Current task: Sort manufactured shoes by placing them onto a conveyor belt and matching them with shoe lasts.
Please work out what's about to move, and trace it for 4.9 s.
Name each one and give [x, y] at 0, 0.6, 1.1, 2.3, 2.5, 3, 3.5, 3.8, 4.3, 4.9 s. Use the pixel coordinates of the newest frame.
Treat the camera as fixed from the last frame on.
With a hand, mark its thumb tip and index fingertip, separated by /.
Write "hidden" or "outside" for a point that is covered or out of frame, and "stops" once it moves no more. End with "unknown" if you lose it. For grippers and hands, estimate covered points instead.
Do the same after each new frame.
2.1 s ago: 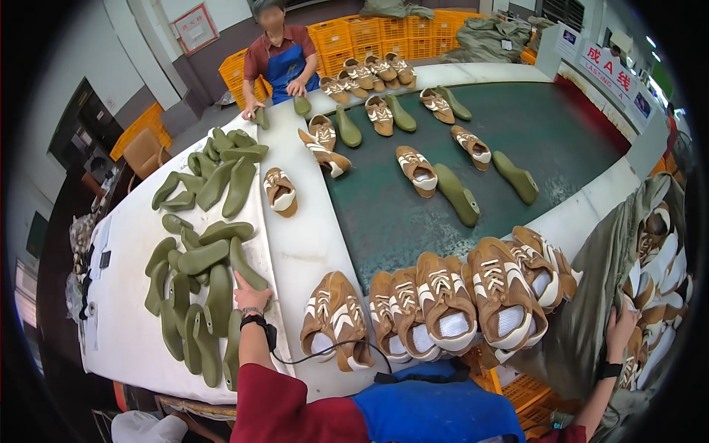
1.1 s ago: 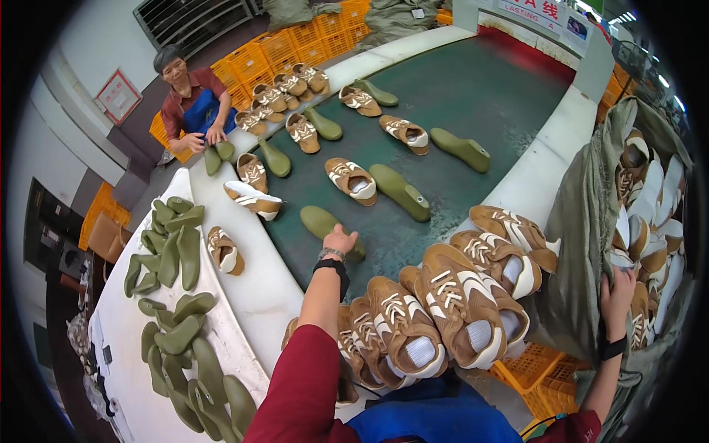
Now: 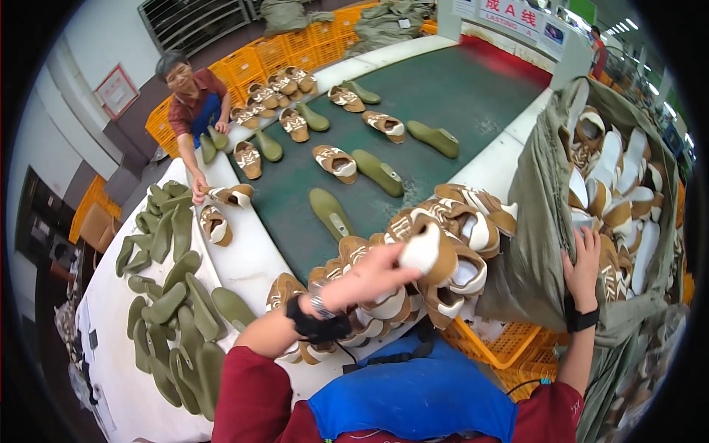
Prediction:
brown and white sneaker: [427, 249] [281, 215] [299, 201] stops
green shoe last: hidden hidden [266, 263] hidden hidden [242, 284] stops
brown and white sneaker: hidden hidden hidden [643, 246] [648, 249] [587, 210] [418, 230] [338, 255] [253, 247] [246, 250]
left hand: [414, 272]/[412, 262] [289, 223]/[284, 218] [265, 274]/[253, 251] [371, 308]/[382, 275] [346, 310]/[355, 282] [392, 326]/[400, 297] [402, 329]/[387, 289] [347, 313]/[333, 299] [265, 276]/[253, 270] [242, 260]/[239, 254]
right hand: [570, 254]/[578, 230] [574, 254]/[580, 235] [575, 251]/[581, 232] [621, 277]/[642, 270] [630, 273]/[646, 266] [598, 288]/[563, 241] [445, 308]/[411, 267] [421, 298]/[404, 265] [452, 298]/[442, 280] [523, 236]/[513, 223]

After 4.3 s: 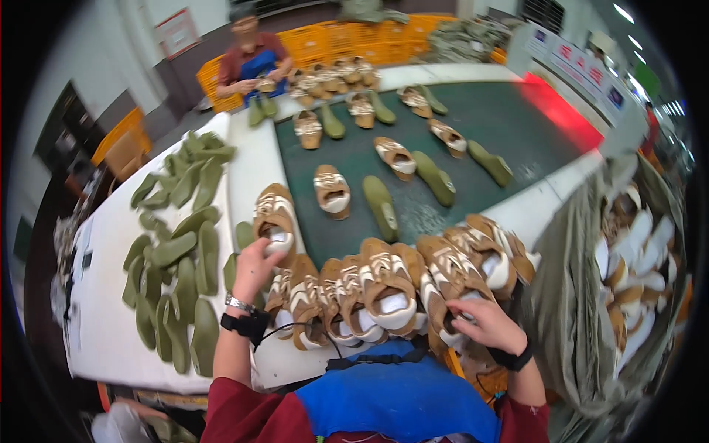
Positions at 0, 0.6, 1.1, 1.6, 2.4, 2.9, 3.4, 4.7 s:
left hand: [278, 253]/[268, 244] [257, 231]/[255, 224] [473, 396]/[480, 389] [518, 408]/[502, 420] [523, 380]/[508, 388] [550, 378]/[547, 382] outside [501, 439]/[506, 438]
right hand: [458, 323]/[452, 303] [540, 281]/[534, 266] [558, 241]/[547, 231] [576, 205]/[558, 201] [588, 218]/[573, 211] [580, 209]/[567, 207] [517, 257]/[507, 254] [457, 346]/[456, 346]

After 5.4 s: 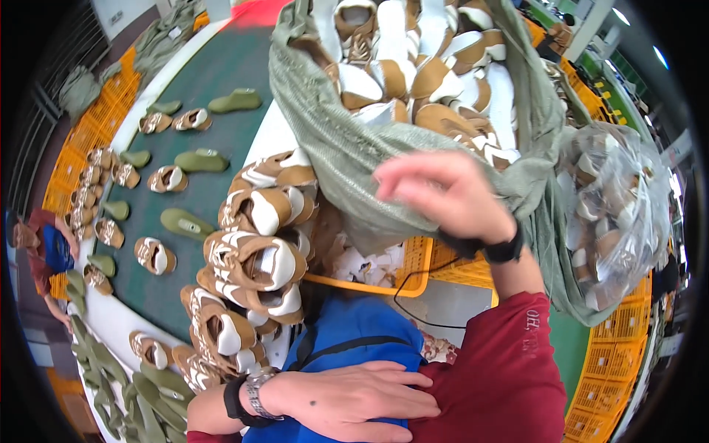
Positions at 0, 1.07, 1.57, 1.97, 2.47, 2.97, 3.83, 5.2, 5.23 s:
green shoe last: [166, 381] [166, 381] [166, 381] [166, 381] [166, 381] [166, 381] [166, 381] [134, 318] [134, 308]
green shoe last: hidden hidden [186, 401] [186, 401] [186, 401] [186, 401] [186, 401] [209, 401] [208, 401]
brown and white sneaker: [150, 349] [150, 349] [150, 349] [150, 349] [150, 349] [150, 349] [140, 336] [147, 336] [147, 336]
brown and white sneaker: [498, 105] [528, 94] [226, 257] [94, 251] [177, 298] [164, 293] [148, 271] stops
left hand: [402, 429]/[430, 409] [163, 374]/[168, 370] [191, 393]/[191, 388] [189, 407]/[185, 404] [202, 391]/[186, 388] [215, 402]/[190, 399] [207, 398]/[186, 395] [190, 390]/[173, 393] [190, 390]/[174, 393]
right hand: [402, 188]/[385, 172] [540, 121]/[543, 115] [231, 211]/[220, 193] [87, 284]/[79, 279] [188, 315]/[177, 317] [170, 301]/[166, 302] [163, 352]/[153, 346] [121, 310]/[129, 312] [119, 297]/[127, 300]

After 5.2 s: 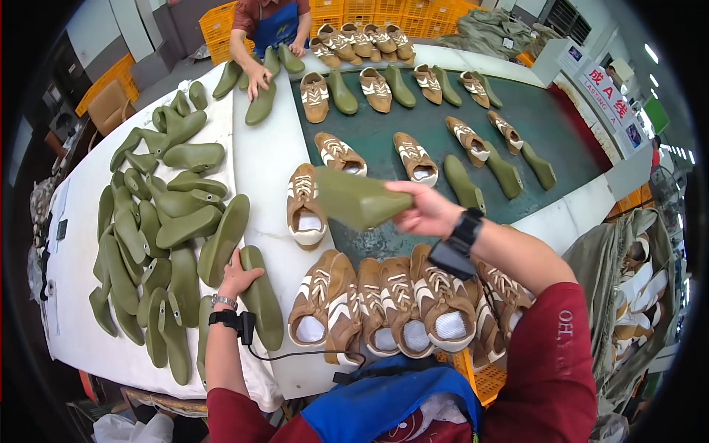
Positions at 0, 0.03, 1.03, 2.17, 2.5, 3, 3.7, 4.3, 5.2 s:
green shoe last: [360, 199] [372, 195] [421, 205] stops
green shoe last: [261, 297] [261, 296] [260, 310] [427, 236] [388, 228] [366, 219] [525, 316] stops
brown and white sneaker: hidden hidden hidden hidden hidden hidden [610, 375] [633, 330] [528, 306]
left hand: [262, 273]/[235, 248] [261, 273]/[235, 248] [241, 284]/[213, 253] [366, 221]/[378, 200] [359, 255]/[361, 233] [340, 249]/[341, 218] [382, 243]/[391, 214] [480, 374]/[504, 346] [509, 333]/[512, 293]
right hand: [380, 188]/[375, 197] [398, 181]/[390, 189] [572, 174]/[555, 138] [588, 391]/[589, 383] [584, 383]/[584, 377] [578, 383]/[577, 377] [587, 386]/[600, 378] [645, 326]/[645, 320] [617, 365]/[622, 357]

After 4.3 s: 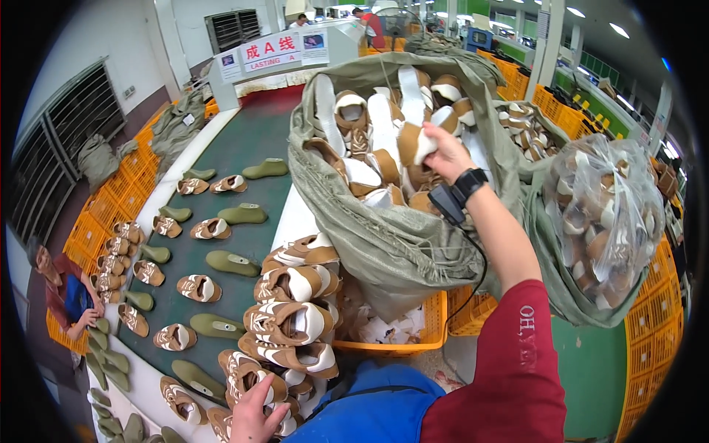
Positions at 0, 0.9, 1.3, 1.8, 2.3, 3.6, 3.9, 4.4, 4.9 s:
brown and white sneaker: [419, 148] [236, 346] [224, 349] [218, 359] [247, 324] [195, 383] [192, 383] [198, 366] [255, 368]
brown and white sneaker: [424, 203] [424, 203] [439, 212] [502, 131] [311, 282] [280, 335] [272, 341] [274, 337] [269, 331]
left hand: [285, 407]/[270, 378] [232, 384]/[227, 350] [245, 426]/[219, 383] [219, 395]/[219, 365] [261, 372]/[216, 330] [207, 391]/[210, 400] [205, 391]/[204, 371] [215, 377]/[230, 347] [240, 371]/[239, 353]
right hand: [424, 125]/[420, 122] [424, 206]/[416, 195] [454, 236]/[459, 210] [516, 134]/[513, 137] [333, 260]/[334, 221] [298, 343]/[279, 324] [278, 351]/[267, 334] [277, 343]/[268, 333] [275, 352]/[267, 320]

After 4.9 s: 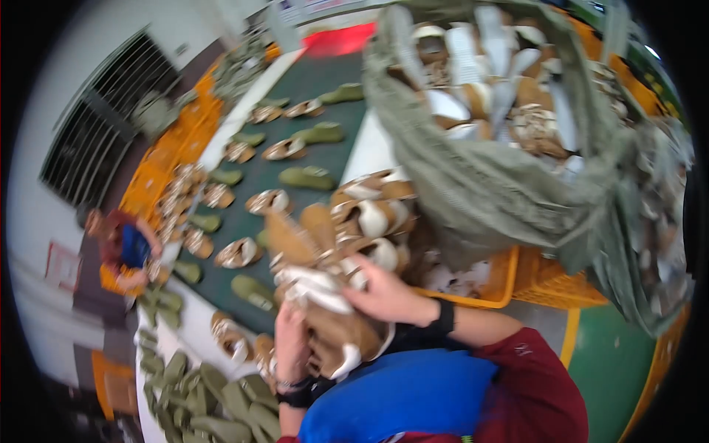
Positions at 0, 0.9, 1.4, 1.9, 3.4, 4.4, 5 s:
brown and white sneaker: [316, 305] [230, 310] [191, 367] [187, 351] [206, 331] [202, 317] [220, 344]
brown and white sneaker: [338, 266] [272, 288] [229, 348] [228, 332] [264, 315] [255, 312] [262, 324]
brown and white sneaker: [403, 47] [403, 47] [406, 39] [419, 41] [472, 23] [359, 138] [304, 222]
brown and white sneaker: [535, 120] [535, 120] [535, 120] [535, 120] [535, 120] [530, 126] [548, 90]
left hand: [299, 307]/[301, 287] [290, 318]/[308, 289] [256, 312]/[263, 280] [244, 297]/[249, 264] [273, 297]/[270, 275] [271, 302]/[269, 280] [257, 335]/[251, 318]
right hand: [341, 289]/[338, 253] [521, 29]/[514, 24] [405, 69]/[412, 63] [431, 39]/[434, 40] [488, 21]/[485, 9] [547, 162]/[552, 148] [571, 126]/[515, 117]

